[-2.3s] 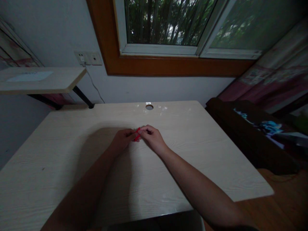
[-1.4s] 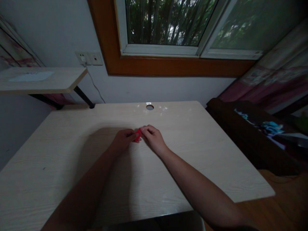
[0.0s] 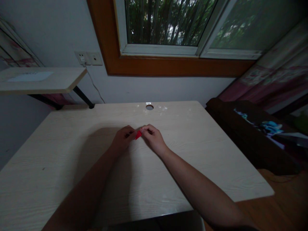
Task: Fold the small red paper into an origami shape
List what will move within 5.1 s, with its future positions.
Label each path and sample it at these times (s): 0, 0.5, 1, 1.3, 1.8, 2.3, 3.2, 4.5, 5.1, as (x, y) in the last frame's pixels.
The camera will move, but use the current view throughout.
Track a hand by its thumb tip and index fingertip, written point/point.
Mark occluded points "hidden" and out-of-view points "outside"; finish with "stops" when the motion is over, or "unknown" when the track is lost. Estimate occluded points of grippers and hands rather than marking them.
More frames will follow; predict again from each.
left hand: (136, 133)/(136, 136) (138, 134)/(136, 138) (134, 130)/(134, 131) (135, 131)/(135, 133) (135, 132)/(135, 134) (135, 131)/(134, 133) (136, 133)/(134, 134) (132, 128)/(130, 133) (136, 131)/(134, 134)

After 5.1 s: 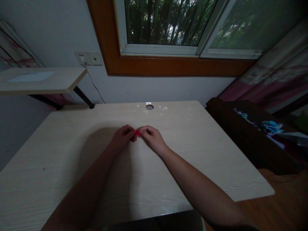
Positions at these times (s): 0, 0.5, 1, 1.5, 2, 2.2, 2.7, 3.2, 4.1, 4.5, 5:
small red origami paper: (137, 133) (140, 130) (140, 130) (140, 130) (141, 132) (141, 133) (141, 132) (143, 129) (142, 131) (140, 129) (140, 132)
left hand: (136, 131)/(134, 133) (138, 133)/(136, 137) (139, 133)/(138, 138) (139, 135)/(138, 139) (138, 134)/(137, 138) (138, 134)/(137, 138) (138, 134)/(136, 138) (135, 132)/(135, 136) (137, 133)/(136, 138) (136, 131)/(135, 136) (138, 135)/(136, 139)
right hand: (140, 132)/(140, 132) (142, 130)/(141, 127) (140, 132)/(143, 126) (140, 132)/(142, 123) (140, 133)/(142, 126) (139, 134)/(142, 128) (141, 133)/(145, 128) (145, 129)/(150, 125) (140, 135)/(143, 127) (142, 133)/(147, 125) (141, 132)/(144, 125)

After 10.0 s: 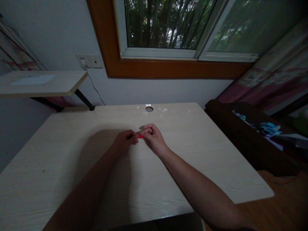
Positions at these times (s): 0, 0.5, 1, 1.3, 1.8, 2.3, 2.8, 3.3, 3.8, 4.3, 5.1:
left hand: (138, 136)/(137, 140) (137, 135)/(136, 138) (137, 134)/(136, 138) (137, 134)/(135, 138) (134, 131)/(134, 135) (135, 132)/(134, 133) (134, 131)/(134, 133) (134, 131)/(135, 132) (136, 134)/(136, 133) (137, 134)/(136, 134) (136, 132)/(135, 135)
right hand: (141, 133)/(145, 128) (142, 132)/(145, 127) (142, 131)/(147, 128) (142, 131)/(147, 128) (143, 131)/(146, 127) (142, 132)/(145, 127) (142, 133)/(144, 127) (139, 135)/(141, 129) (139, 135)/(139, 133) (140, 132)/(139, 134) (137, 137)/(138, 132)

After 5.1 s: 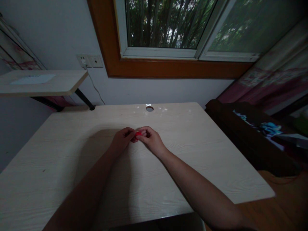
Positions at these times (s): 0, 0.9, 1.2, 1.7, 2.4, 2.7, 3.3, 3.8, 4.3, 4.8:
right hand: (137, 136)/(139, 132) (141, 132)/(145, 127) (142, 132)/(145, 132) (140, 133)/(138, 131) (139, 134)/(138, 131) (139, 134)/(138, 131) (138, 135)/(137, 133) stops

